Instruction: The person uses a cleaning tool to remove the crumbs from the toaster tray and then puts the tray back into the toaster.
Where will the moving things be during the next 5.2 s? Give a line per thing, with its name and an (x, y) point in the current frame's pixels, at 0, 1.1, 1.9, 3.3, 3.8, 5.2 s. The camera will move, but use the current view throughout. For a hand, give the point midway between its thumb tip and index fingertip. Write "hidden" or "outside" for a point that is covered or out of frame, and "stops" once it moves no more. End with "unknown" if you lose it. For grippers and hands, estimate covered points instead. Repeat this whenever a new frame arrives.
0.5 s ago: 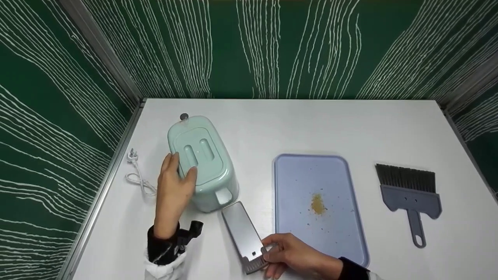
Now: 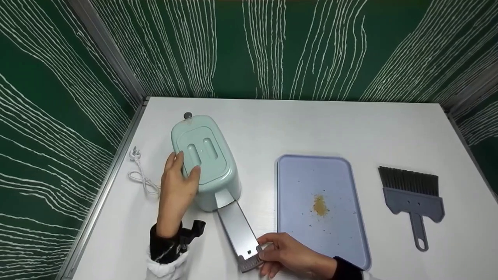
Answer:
metal crumb tray with gray handle: (240, 236) (234, 231) (231, 225) (228, 217) (226, 214) (224, 211)
right hand: (265, 251) (257, 240) (252, 230) (246, 216) (245, 213) (243, 206)

